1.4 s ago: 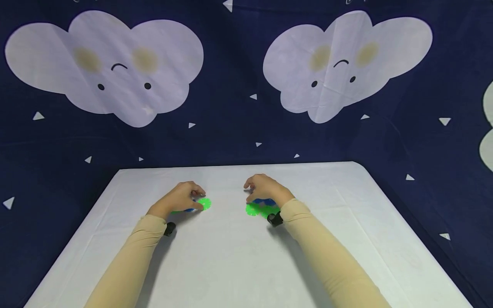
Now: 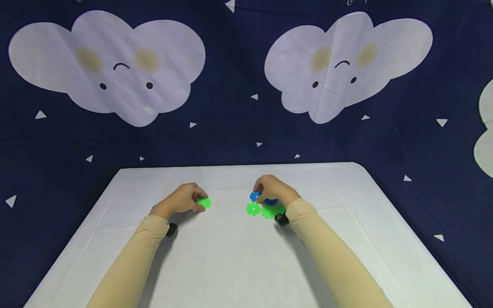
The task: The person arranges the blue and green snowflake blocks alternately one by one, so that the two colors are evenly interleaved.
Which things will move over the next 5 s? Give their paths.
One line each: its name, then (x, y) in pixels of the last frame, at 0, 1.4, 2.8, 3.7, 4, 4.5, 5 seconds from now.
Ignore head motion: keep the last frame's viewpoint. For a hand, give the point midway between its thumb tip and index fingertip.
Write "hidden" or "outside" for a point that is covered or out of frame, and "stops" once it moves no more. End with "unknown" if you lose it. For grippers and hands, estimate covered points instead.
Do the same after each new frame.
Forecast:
blue snowflake block: (255, 197) (253, 194) (253, 192) (245, 194) (239, 197) (228, 200) (220, 203)
right hand: (256, 198) (255, 195) (255, 195) (244, 196) (238, 198) (227, 203) (220, 206)

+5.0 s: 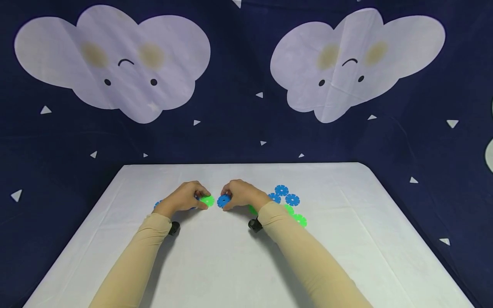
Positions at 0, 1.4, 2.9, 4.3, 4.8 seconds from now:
left hand: (209, 202) (209, 203) (217, 201) (223, 202) (224, 202)
right hand: (223, 204) (220, 204) (247, 206) (255, 210) (254, 209)

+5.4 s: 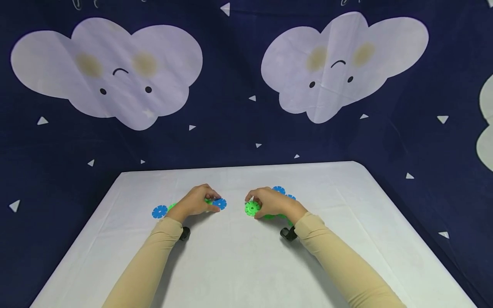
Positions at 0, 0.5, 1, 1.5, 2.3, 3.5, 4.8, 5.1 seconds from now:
green snowflake block: (252, 208) (253, 209) (246, 204) (237, 202) (234, 204) stops
left hand: (221, 205) (221, 205) (221, 205) (221, 205) (221, 205) (221, 204) (237, 206) (237, 205)
right hand: (251, 212) (252, 213) (245, 206) (236, 203) (233, 206) (247, 193) (269, 201) (268, 200)

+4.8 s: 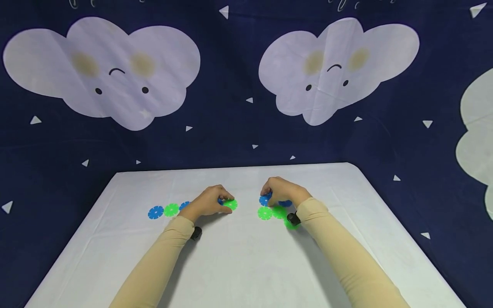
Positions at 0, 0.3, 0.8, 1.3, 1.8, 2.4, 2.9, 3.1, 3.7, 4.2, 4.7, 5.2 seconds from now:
blue snowflake block: (266, 200) (264, 200) (263, 199) (262, 198) (261, 198) (260, 198) (252, 198) (249, 199) (243, 203) stops
left hand: (234, 206) (233, 206) (233, 205) (233, 206) (232, 206) (230, 206) (231, 206) (231, 206) (230, 206) (231, 206) (232, 205) (243, 202)
right hand: (265, 201) (265, 201) (264, 201) (262, 200) (260, 200) (260, 201) (253, 200) (249, 202) (243, 206) (242, 207) (245, 205) (260, 211)

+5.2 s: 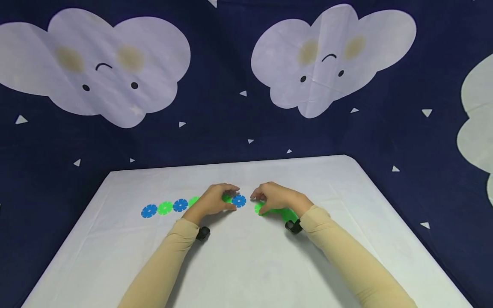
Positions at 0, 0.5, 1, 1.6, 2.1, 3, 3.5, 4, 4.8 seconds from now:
green snowflake block: (261, 209) (262, 209) (261, 209) (261, 207) (262, 207) (262, 209) (261, 208) (259, 200) (254, 199)

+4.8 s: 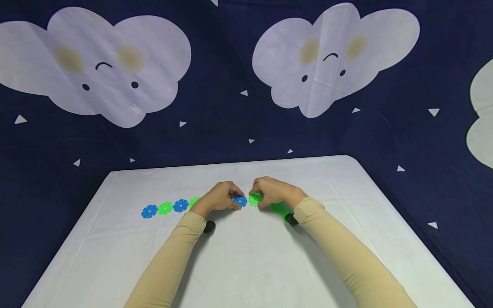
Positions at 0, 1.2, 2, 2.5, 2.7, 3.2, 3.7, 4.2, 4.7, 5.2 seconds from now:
blue snowflake block: (272, 186) (272, 186) (273, 187) (273, 187) (272, 188) (272, 186) (274, 190) (269, 193) stops
left hand: (243, 203) (244, 204) (254, 202) (258, 202) stops
right hand: (255, 201) (271, 189) (277, 189) (273, 188) (273, 188) (272, 188) (274, 192) (270, 196) (270, 199) (270, 201)

